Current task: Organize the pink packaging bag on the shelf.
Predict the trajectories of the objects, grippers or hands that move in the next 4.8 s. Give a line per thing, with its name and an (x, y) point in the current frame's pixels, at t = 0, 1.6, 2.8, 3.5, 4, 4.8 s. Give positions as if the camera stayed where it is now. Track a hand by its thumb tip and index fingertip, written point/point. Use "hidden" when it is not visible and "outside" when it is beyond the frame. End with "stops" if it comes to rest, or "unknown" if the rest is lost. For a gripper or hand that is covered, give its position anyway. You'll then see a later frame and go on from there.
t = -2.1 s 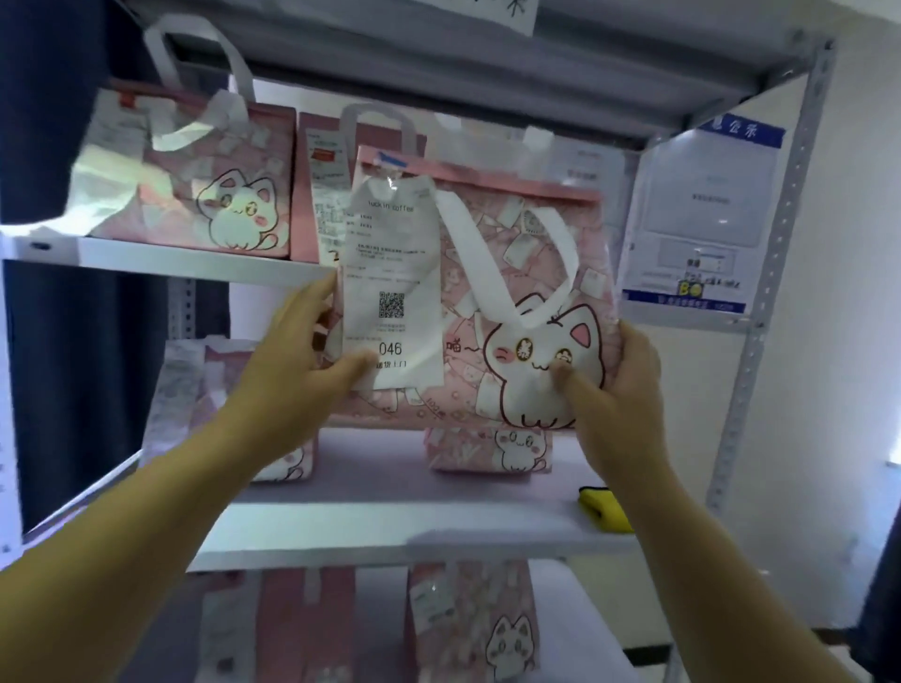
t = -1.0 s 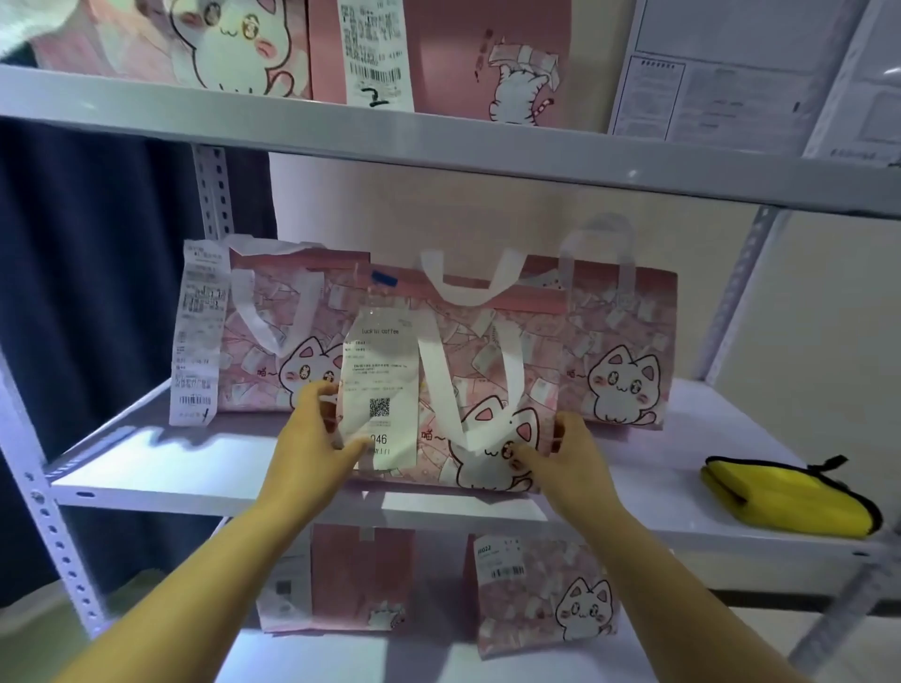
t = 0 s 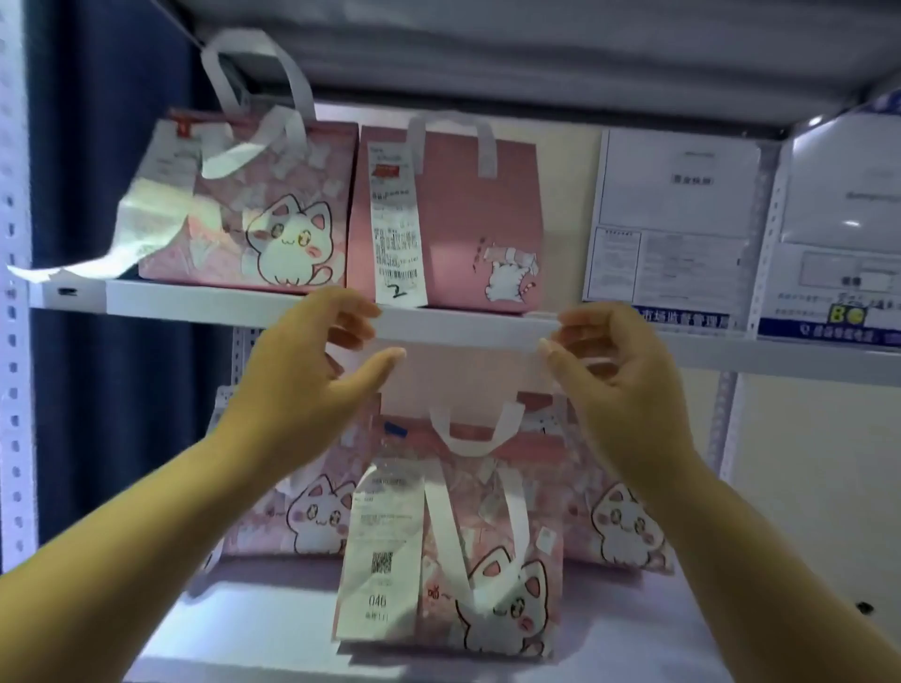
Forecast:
pink cat bag with receipt 3: (251, 204) (272, 211) (268, 133) (661, 177) (772, 228) (795, 239)
left hand: (402, 353)/(380, 313) (153, 202)/(137, 186) (17, 61)/outside (508, 128)/(501, 124) (670, 228)/(663, 209) (661, 237)/(630, 219)
right hand: (540, 343)/(555, 325) (265, 216)/(290, 196) (387, 153)/(424, 94) (803, 189)/(862, 120) (820, 247)/(895, 188) (763, 240)/(809, 182)

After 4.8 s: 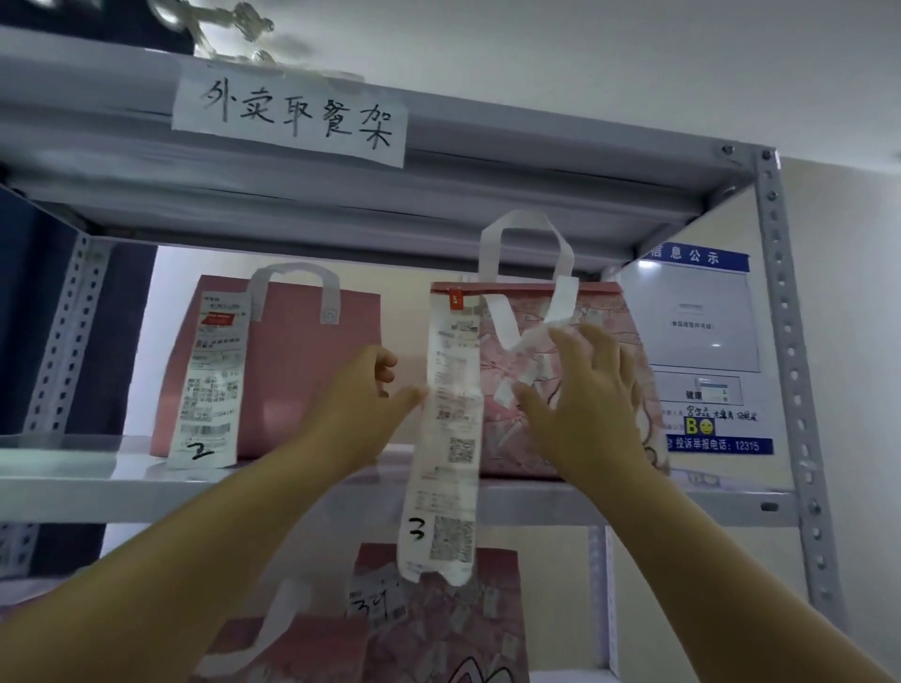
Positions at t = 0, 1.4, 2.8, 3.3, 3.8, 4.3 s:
pink cat bag with receipt 3: (542, 380) (474, 377) stops
plain pink bag with receipt 2: (270, 366) (291, 365) (313, 386) stops
pink cat bag with receipt 1: (8, 682) (8, 682) (8, 682) (8, 682) (8, 682) outside
left hand: (425, 380)/(401, 362) (144, 394)/(155, 360) outside outside outside outside
right hand: (516, 382)/(547, 328) (328, 409)/(375, 385) outside outside outside outside

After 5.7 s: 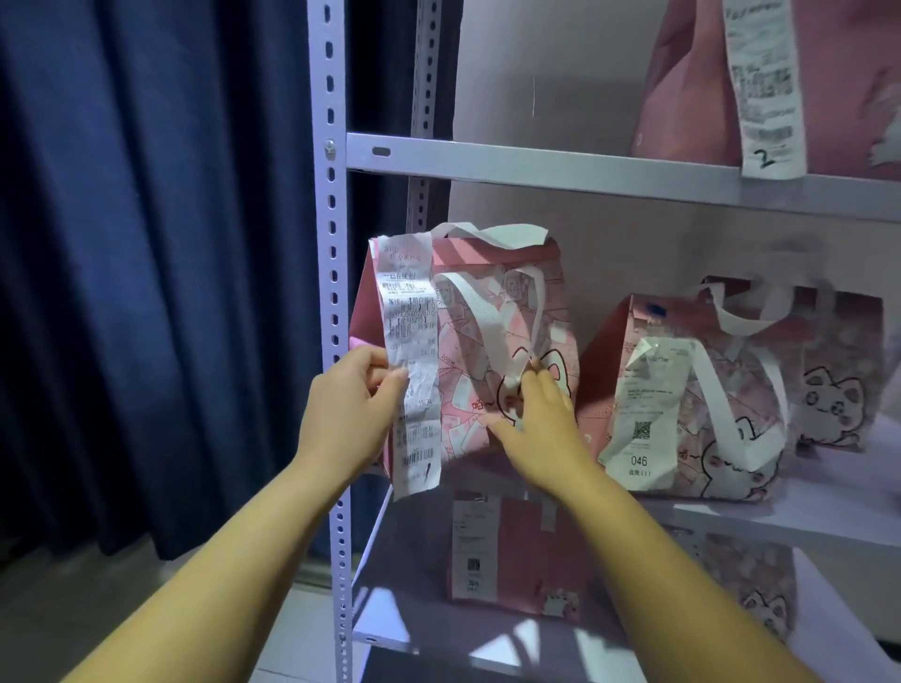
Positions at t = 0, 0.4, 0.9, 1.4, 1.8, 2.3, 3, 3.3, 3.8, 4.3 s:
pink cat bag with receipt 1: (467, 352) (461, 361) (509, 247) (548, 29) outside (530, 68) (527, 80) (436, 100) stops
left hand: (401, 367)/(402, 374) (365, 387)/(369, 385) (378, 267)/(395, 251) outside outside outside (456, 70)/(438, 52) (489, 35)/outside (608, 220)/(598, 198) (877, 250)/(851, 226)
right hand: (485, 411)/(511, 382) (548, 426)/(575, 356) (699, 370)/(787, 250) (725, 59)/outside outside (599, 61)/outside (606, 88)/(647, 21) (628, 53)/(648, 24) (709, 230)/(711, 242) outside

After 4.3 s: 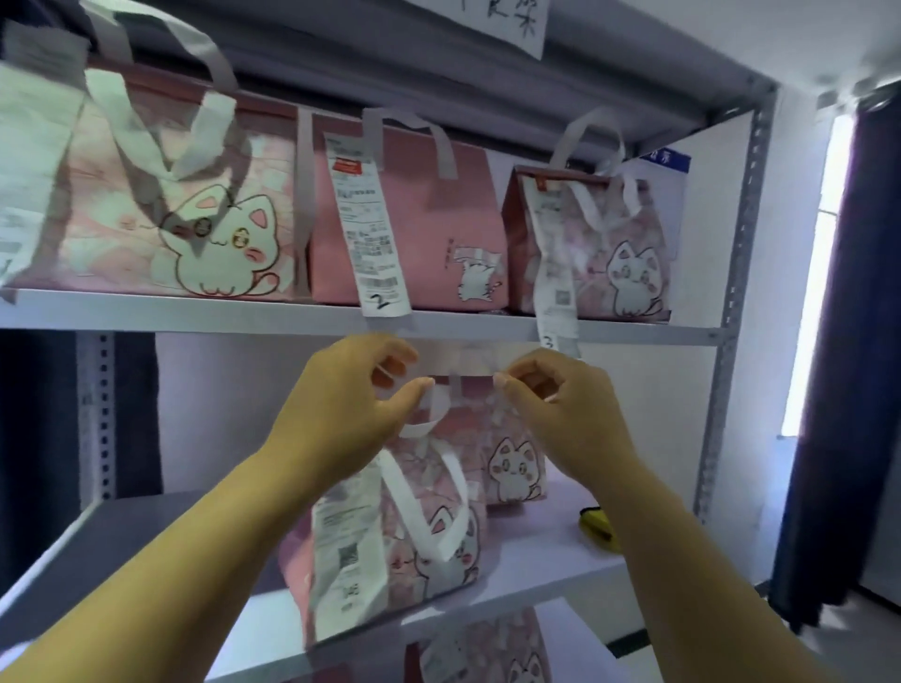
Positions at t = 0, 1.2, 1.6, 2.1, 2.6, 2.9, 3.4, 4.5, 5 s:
pink cat bag with receipt 046: (394, 528) (406, 505) (391, 503) (317, 502) (330, 502) stops
pink cat bag with label 39: (500, 444) (500, 444) (500, 444) (500, 444) (500, 444) (500, 444) (500, 444) (534, 442) (562, 505)
left hand: (429, 379)/(417, 360) (336, 535)/(318, 501) (309, 547)/(304, 523) (214, 554)/(225, 515) (221, 540)/(193, 506) (324, 506)/(313, 483) (475, 487)/(459, 461) (471, 480)/(470, 469) (482, 556)/(471, 556)
right hand: (501, 376)/(504, 388) (491, 507)/(493, 487) (465, 524)/(462, 501) (391, 528)/(392, 488) (390, 518)/(402, 481) (438, 501)/(438, 485) (534, 477)/(538, 460) (589, 473)/(590, 470) (637, 548)/(640, 538)

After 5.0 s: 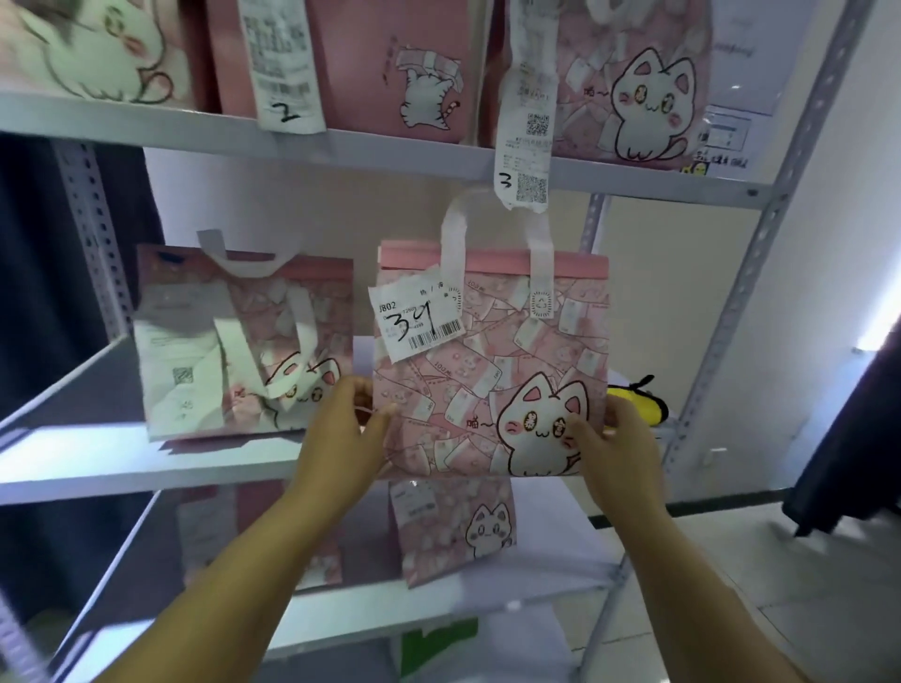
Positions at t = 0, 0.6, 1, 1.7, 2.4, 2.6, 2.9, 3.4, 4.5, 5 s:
pink cat bag with receipt 046: (246, 345) (246, 345) (246, 345) (249, 345) (291, 338) (294, 341) (329, 341) (414, 338) (407, 334) (407, 334)
pink cat bag with label 39: (490, 360) (274, 410) outside outside (13, 370) (26, 374) (81, 372) (215, 350) (170, 351) (171, 335)
left hand: (397, 399)/(385, 397) (96, 513)/(76, 519) outside outside outside outside outside (96, 397)/(96, 384) (37, 383)/(28, 370) (51, 376)/(56, 360)
right hand: (574, 414)/(580, 406) (409, 457)/(410, 453) (174, 479)/(159, 469) (213, 382)/(227, 346) (322, 343)/(352, 300) (334, 351)/(353, 291) (378, 346)/(386, 286) (468, 338)/(474, 297) (257, 379)/(259, 361) (255, 369)/(252, 358)

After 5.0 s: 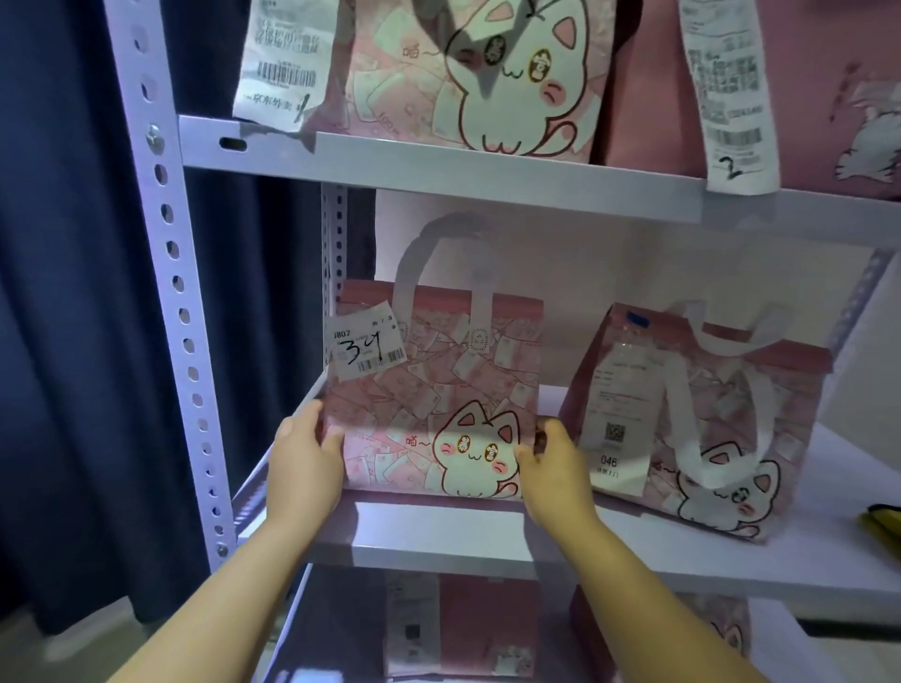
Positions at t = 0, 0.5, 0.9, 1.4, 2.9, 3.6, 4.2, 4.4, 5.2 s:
left hand: (332, 427)/(333, 409) (330, 442)/(333, 411) (333, 439)/(317, 410) (555, 434)/(565, 422) (594, 482)/(614, 440) (587, 551)/(586, 512) outside outside outside
right hand: (521, 442)/(523, 431) (508, 456)/(515, 434) (529, 446)/(536, 425) (693, 447)/(694, 443) (783, 470)/(772, 442) (863, 564)/(865, 541) outside outside outside

